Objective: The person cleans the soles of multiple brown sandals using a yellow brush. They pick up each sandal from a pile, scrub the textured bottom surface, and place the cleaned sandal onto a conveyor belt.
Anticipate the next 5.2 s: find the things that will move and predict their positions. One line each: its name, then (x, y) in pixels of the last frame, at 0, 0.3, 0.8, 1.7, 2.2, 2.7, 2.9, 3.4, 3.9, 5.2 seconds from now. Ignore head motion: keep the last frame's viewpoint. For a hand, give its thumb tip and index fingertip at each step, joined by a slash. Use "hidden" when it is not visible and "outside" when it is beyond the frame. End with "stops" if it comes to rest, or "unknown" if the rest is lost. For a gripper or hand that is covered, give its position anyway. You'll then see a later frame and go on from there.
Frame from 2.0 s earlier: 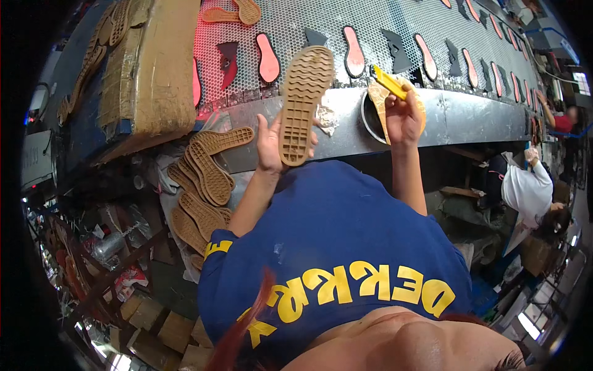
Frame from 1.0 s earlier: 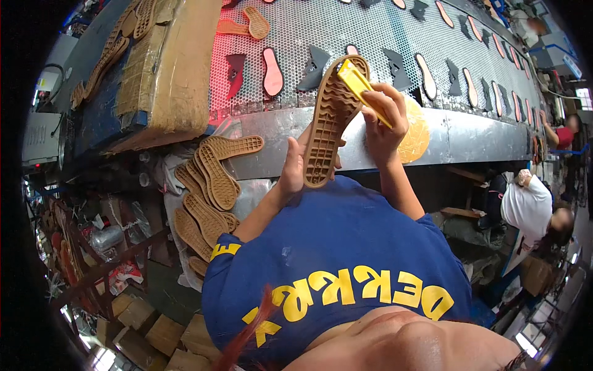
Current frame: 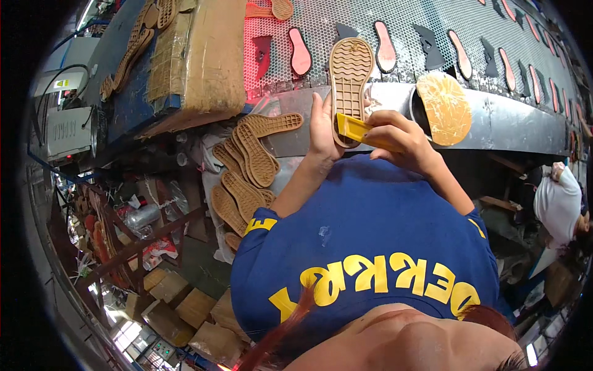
yellow brush: (363, 133) (364, 137) (376, 136) (449, 80) (425, 114) (423, 113) (434, 96) (412, 94) (385, 105) (345, 136)
brown rubber sandal sole: (350, 92) (350, 95) (367, 103) (380, 93) (339, 81) (335, 76) (324, 80) (338, 101) (346, 101) (363, 103)
left hand: (309, 92)/(352, 84) (308, 93)/(352, 87) (317, 86)/(366, 89) (331, 81)/(379, 86) (357, 101)/(339, 65) (295, 106)/(316, 52) (277, 112)/(290, 51) (329, 158)/(301, 70) (350, 153)/(311, 70) (362, 107)/(349, 73)
right hand: (370, 158)/(371, 135) (379, 161)/(375, 139) (396, 146)/(393, 134) (457, 83)/(460, 71) (423, 120)/(421, 114) (434, 116)/(431, 112) (453, 107)/(448, 100) (416, 117)/(419, 101) (387, 137)/(392, 114) (370, 174)/(368, 149)

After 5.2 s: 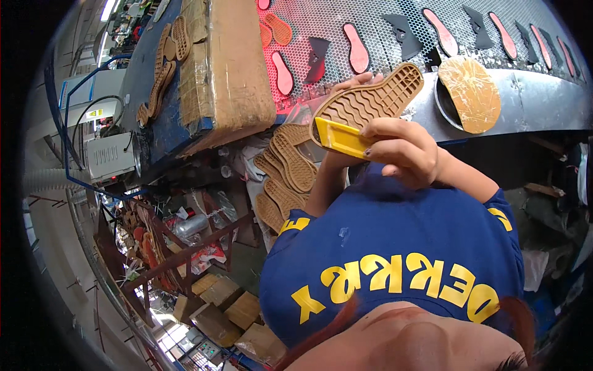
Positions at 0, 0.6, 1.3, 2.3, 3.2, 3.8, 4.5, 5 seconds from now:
yellow brush: (350, 141) (393, 69) (330, 132) (443, 73) (432, 76) (450, 101) (450, 104) (451, 90)
brown rubber sandal sole: (368, 105) (318, 110) (313, 116) (322, 60) (268, 30) stops
brown rubber sandal sole: (295, 162) (295, 162) (295, 162) (295, 162) (278, 164) (344, 117) (344, 115) (334, 88)
left hand: (369, 109)/(357, 76) (271, 90)/(312, 60) (289, 81)/(332, 67) (309, 53)/(330, 39) (313, 158)/(288, 152) (349, 130)/(330, 113) (345, 117)/(343, 114) (322, 87)/(334, 75)
right hand: (379, 174)/(374, 150) (406, 79)/(402, 63) (353, 131)/(335, 133) (456, 78)/(453, 69) (442, 77)/(438, 70) (455, 101)/(454, 97) (444, 108)/(443, 103) (461, 92)/(459, 88)

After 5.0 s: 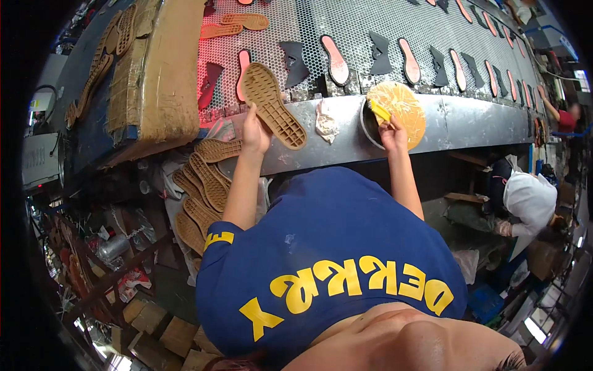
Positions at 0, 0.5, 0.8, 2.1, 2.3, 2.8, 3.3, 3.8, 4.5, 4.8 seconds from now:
yellow brush: (382, 113) (374, 69) (337, 68) (306, 131) (302, 147) (310, 111) (302, 154) (297, 157) (329, 124) (379, 116)
brown rubber sandal sole: (272, 106) (306, 111) (310, 110) (299, 111) (295, 109) (300, 115) (297, 113) (290, 118) (300, 128) (258, 104)
left hand: (254, 102)/(268, 90) (281, 92)/(319, 89) (281, 96)/(322, 93) (259, 88)/(313, 85) (256, 87)/(309, 85) (260, 88)/(310, 83) (264, 87)/(310, 88) (271, 89)/(305, 89) (282, 95)/(316, 99) (263, 117)/(245, 92)
right hand: (392, 115)/(390, 111) (394, 99)/(390, 81) (337, 103)/(345, 80) (324, 162)/(318, 144) (324, 177)/(316, 160) (326, 140)/(324, 123) (329, 170)/(322, 157) (323, 173)/(318, 158) (376, 118)/(351, 117) (388, 116)/(383, 112)

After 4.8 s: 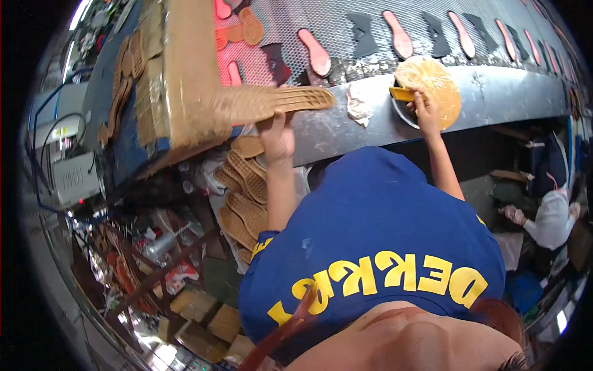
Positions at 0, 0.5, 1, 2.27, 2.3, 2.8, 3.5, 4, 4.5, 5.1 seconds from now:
yellow brush: (406, 95) (406, 105) (392, 90) (356, 107) (352, 110) (338, 115) (308, 141) (301, 162) (347, 106) (297, 118)
brown rubber sandal sole: (271, 101) (269, 121) (281, 128) (290, 139) (291, 137) (296, 127) (303, 116) (317, 117) (293, 104) (294, 115)
left hand: (282, 110)/(263, 89) (282, 152)/(234, 105) (308, 166)/(246, 121) (317, 184)/(232, 141) (318, 182)/(234, 139) (328, 138)/(311, 94) (259, 106)/(288, 82) (320, 113)/(295, 80) (291, 124)/(287, 78) (261, 80)/(303, 63)
right hand: (414, 94)/(409, 89) (411, 106)/(410, 101) (417, 118)/(407, 94) (372, 152)/(373, 116) (368, 155)/(370, 119) (349, 158)/(353, 122) (337, 193)/(328, 147) (333, 204)/(325, 172) (368, 126)/(378, 114) (322, 119)/(311, 115)

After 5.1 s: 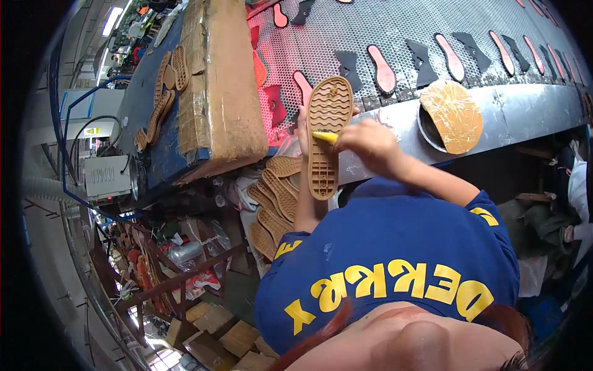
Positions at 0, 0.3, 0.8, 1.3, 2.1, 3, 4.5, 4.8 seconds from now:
yellow brush: (329, 137) (332, 138) (328, 173) (418, 113) (442, 127) (437, 126) (401, 82) (399, 83)
brown rubber sandal sole: (326, 136) (321, 134) (303, 140) (318, 120) (264, 77) stops
brown rubber sandal sole: (288, 166) (288, 166) (288, 166) (288, 166) (294, 174) (316, 140) (367, 114) (371, 116)
left hand: (297, 103)/(334, 89) (299, 103)/(337, 90) (305, 105)/(343, 96) (310, 105)/(327, 94) (311, 170)/(284, 169) (323, 157)/(319, 148) (339, 136)/(370, 125) (348, 143)/(373, 132)
right hand: (351, 139)/(341, 135) (350, 149)/(340, 140) (352, 168)/(340, 164) (422, 115)/(421, 108) (445, 127)/(444, 122) (434, 130)/(432, 125) (402, 103)/(412, 88) (398, 104)/(409, 88)

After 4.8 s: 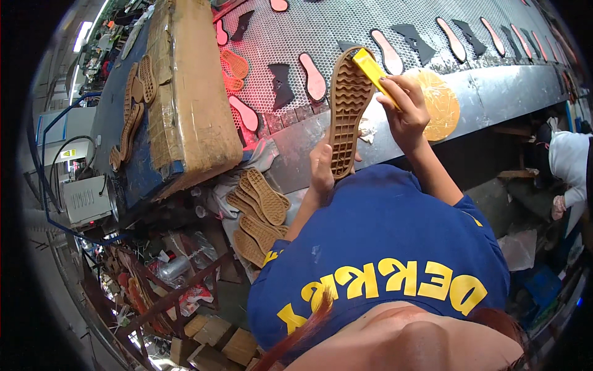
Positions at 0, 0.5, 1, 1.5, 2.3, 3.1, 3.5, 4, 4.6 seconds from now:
yellow brush: (374, 75) (368, 79) (351, 98) (340, 146) (343, 152) (354, 167) (356, 170) (420, 101) (407, 119)
brown rubber sandal sole: (348, 112) (348, 117) (347, 115) (340, 110) (345, 116) (365, 133) (376, 138) (349, 104) (334, 127)
left hand: (326, 142)/(349, 127) (320, 143)/(344, 123) (304, 135)/(341, 120) (298, 128)/(333, 113) (299, 125)/(338, 114) (304, 122)/(352, 125) (312, 119)/(360, 133) (295, 124)/(325, 113) (349, 145)/(312, 106)
right hand: (374, 97)/(385, 80) (374, 109)/(380, 87) (363, 128)/(364, 106) (357, 173)/(353, 153) (360, 178)/(358, 158) (381, 186)/(380, 164) (387, 185)/(386, 165) (435, 101)/(439, 100) (409, 121)/(408, 116)

